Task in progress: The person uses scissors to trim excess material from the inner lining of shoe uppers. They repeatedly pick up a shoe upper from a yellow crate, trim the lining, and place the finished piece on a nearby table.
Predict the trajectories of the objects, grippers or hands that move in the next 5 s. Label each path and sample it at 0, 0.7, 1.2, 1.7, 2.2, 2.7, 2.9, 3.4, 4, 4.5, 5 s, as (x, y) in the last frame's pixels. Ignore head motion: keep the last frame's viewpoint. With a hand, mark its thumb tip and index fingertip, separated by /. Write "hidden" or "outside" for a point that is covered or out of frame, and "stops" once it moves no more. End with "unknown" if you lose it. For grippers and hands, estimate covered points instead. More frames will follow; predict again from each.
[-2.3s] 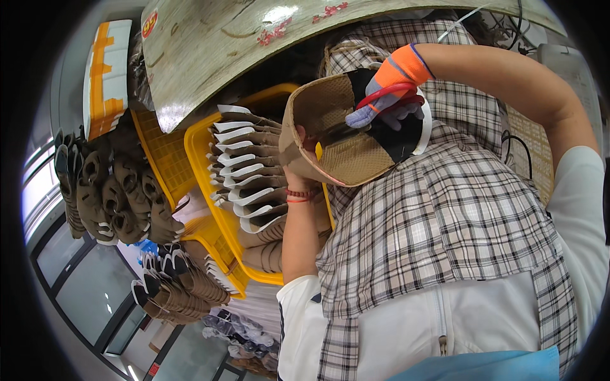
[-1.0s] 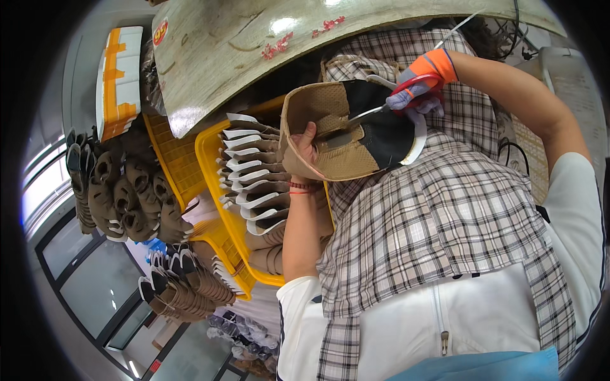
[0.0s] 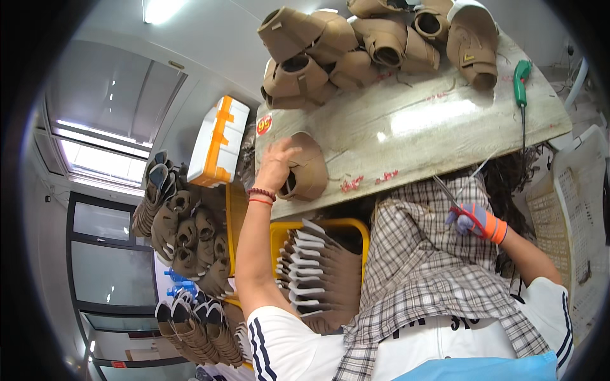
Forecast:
red-handled scissors: (457, 209) (463, 199) (433, 233) (425, 235) (403, 238) (401, 238) (405, 230) (415, 248) (399, 263) (424, 257) (426, 248)
brown shoe upper: (297, 34) (208, 78) (400, 258) (401, 256) (395, 256) (397, 257) (397, 257) (385, 258) (388, 263) (393, 260) (394, 259)
left hand: (282, 154)/(295, 144) (174, 135)/(180, 116) (350, 279)/(364, 269) (367, 257)/(369, 248) (361, 251)/(368, 241) (361, 252)/(371, 242) (360, 251)/(369, 241) (367, 273)/(364, 266) (371, 284)/(371, 276) (374, 284)/(374, 275) (377, 284)/(380, 274)
right hand: (459, 223)/(451, 223) (462, 208)/(454, 211) (447, 235)/(441, 222) (441, 236)/(436, 223) (418, 236)/(412, 224) (412, 238)/(409, 222) (419, 230)/(415, 215) (428, 250)/(422, 237) (416, 257)/(416, 250) (436, 255)/(432, 243) (433, 261)/(432, 234)

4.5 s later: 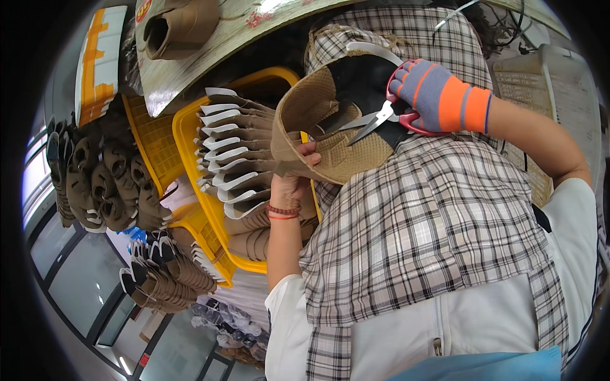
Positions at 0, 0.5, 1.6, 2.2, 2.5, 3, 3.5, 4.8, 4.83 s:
red-handled scissors: (386, 113) (387, 100) (375, 107) (348, 99) (353, 103) (390, 100) (383, 88) (398, 72) (399, 70)
brown shoe upper: (335, 120) (337, 119) (337, 117) (333, 121) (334, 119) (336, 117) (339, 112) (140, 133) (121, 123)
left hand: (316, 159)/(314, 146) (321, 159)/(321, 142) (301, 141)/(300, 128) (274, 126)/(279, 113) (279, 119)/(281, 106) (287, 108)/(293, 93) (296, 97)/(302, 82) (117, 167)/(109, 136) (99, 159)/(91, 131)
right hand: (404, 111)/(396, 93) (401, 120)/(395, 81) (393, 118)/(406, 107) (345, 109)/(392, 114) (352, 120)/(388, 111) (389, 105)/(422, 126) (389, 97)/(414, 106) (411, 78)/(413, 66) (411, 78)/(413, 66)

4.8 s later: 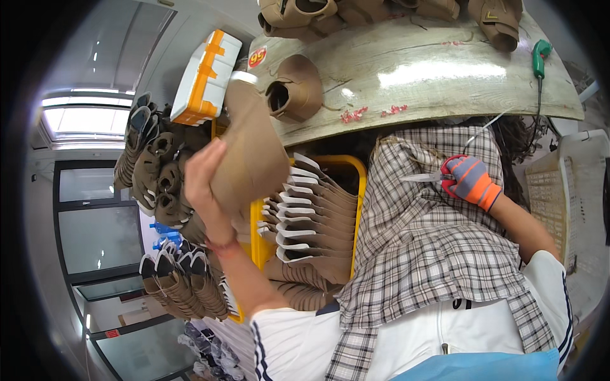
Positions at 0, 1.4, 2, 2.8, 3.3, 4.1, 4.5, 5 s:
red-handled scissors: (439, 176) (466, 145) (420, 190) (400, 187) (419, 185) (424, 215) (400, 215) (396, 217)
brown shoe upper: (250, 150) (285, 86) stops
brown shoe upper: (297, 14) (348, 161) (390, 209) (391, 214) (384, 210) stops
left hand: (233, 164)/(231, 142) (297, 180)/(310, 170) (348, 210)/(355, 211) (353, 207)/(360, 195) (344, 214)/(351, 207) (361, 241)/(364, 233) stops
right hand: (447, 183)/(449, 174) (455, 164)/(465, 135) (432, 193)/(429, 179) (414, 187)/(417, 172) (430, 190)/(429, 176) (444, 217)/(440, 203) (420, 210)/(417, 201) (418, 213)/(417, 203)

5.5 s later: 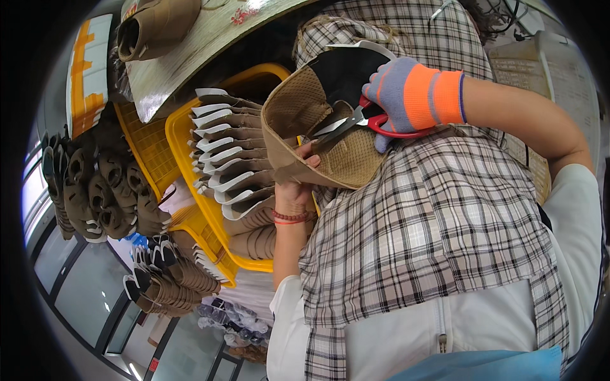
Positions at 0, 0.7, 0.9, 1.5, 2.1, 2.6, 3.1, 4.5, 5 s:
red-handled scissors: (358, 117) (376, 108) (357, 102) (344, 103) (389, 89) (382, 85) (384, 74) (409, 41) (403, 58)
brown shoe upper: (326, 119) (326, 116) (326, 117) (322, 120) (329, 115) (329, 115) (306, 94) (213, 119) (160, 11)
left hand: (316, 159)/(313, 142) (293, 151)/(291, 131) (270, 133)/(272, 115) (266, 126)/(270, 111) (289, 110)/(274, 91) (295, 110)/(280, 86) (268, 112)/(249, 94) (173, 175)/(171, 133) (132, 23)/(147, 6)
right hand: (383, 148)/(384, 97) (401, 128)/(404, 108) (368, 114)/(401, 113) (341, 120)/(382, 113) (394, 88)/(423, 101) (391, 96)/(410, 92) (400, 99)/(397, 64) (420, 60)/(402, 66) (413, 82)/(402, 77)

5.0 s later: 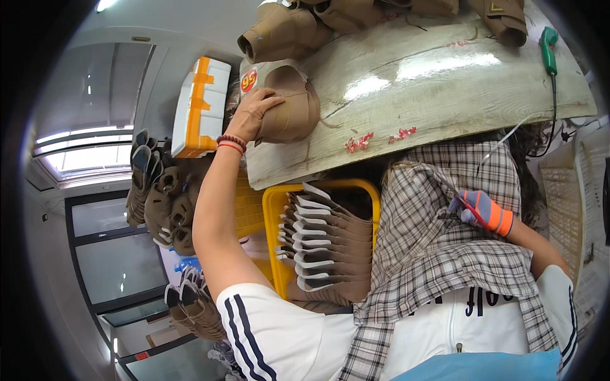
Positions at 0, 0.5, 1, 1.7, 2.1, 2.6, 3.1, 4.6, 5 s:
red-handled scissors: (457, 195) (462, 208) (483, 186) (443, 207) (445, 205) (431, 201) (448, 203) (415, 237) (446, 221)
brown shoe upper: (288, 107) (274, 105) stops
brown shoe upper: (284, 35) (283, 29) (228, 85) (408, 228) (411, 226) (411, 231) (404, 226) (399, 232) (402, 233)
left hand: (266, 109)/(279, 100) (251, 61)/(243, 53) (194, 133)/(202, 111) (362, 239)/(368, 228) (383, 231)/(376, 217) (374, 227)/(375, 210) (368, 240)/(369, 229) (382, 258)/(382, 248) (386, 258)/(387, 246)
right hand: (461, 216)/(455, 210) (455, 220)/(449, 214) (474, 188)/(465, 182) (457, 209)/(454, 195) (459, 208)/(454, 193) (447, 204)/(445, 188) (461, 205)/(457, 186) (434, 234)/(435, 224) (456, 225)/(456, 209)

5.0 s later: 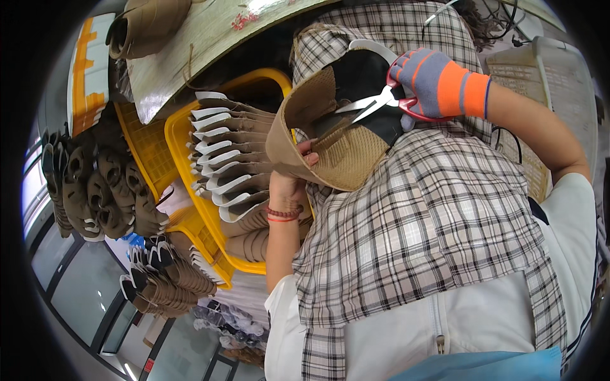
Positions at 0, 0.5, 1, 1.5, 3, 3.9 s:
red-handled scissors: (387, 97) (379, 107) (355, 121) (387, 99) (378, 89) (417, 75)
brown shoe upper: (330, 122) (330, 122) (327, 121) (333, 117) (333, 106) (180, 7)
left hand: (315, 157)/(313, 142) (315, 157)/(313, 142) (312, 157)/(311, 143) (277, 125)/(284, 116) (285, 106)/(289, 93) (113, 84)/(116, 36)
right hand: (403, 101)/(399, 82) (396, 112)/(396, 91) (375, 130)/(383, 109) (395, 116)/(416, 113) (382, 83)/(408, 114) (433, 95)/(420, 96)

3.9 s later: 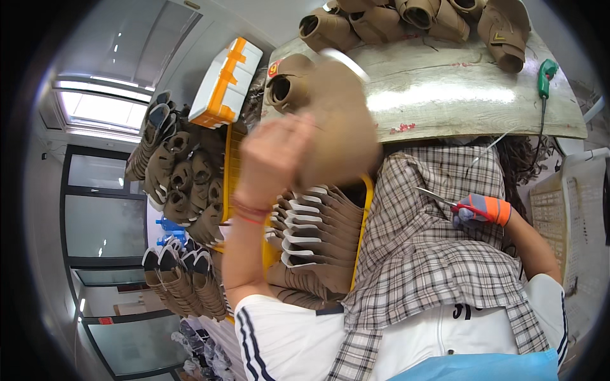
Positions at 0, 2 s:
red-handled scissors: (456, 205) (424, 203)
brown shoe upper: (338, 124) (292, 99)
brown shoe upper: (329, 30) (396, 216)
left hand: (296, 145)/(310, 122) (356, 226)/(362, 217)
right hand: (462, 220)/(456, 222) (437, 207)/(435, 193)

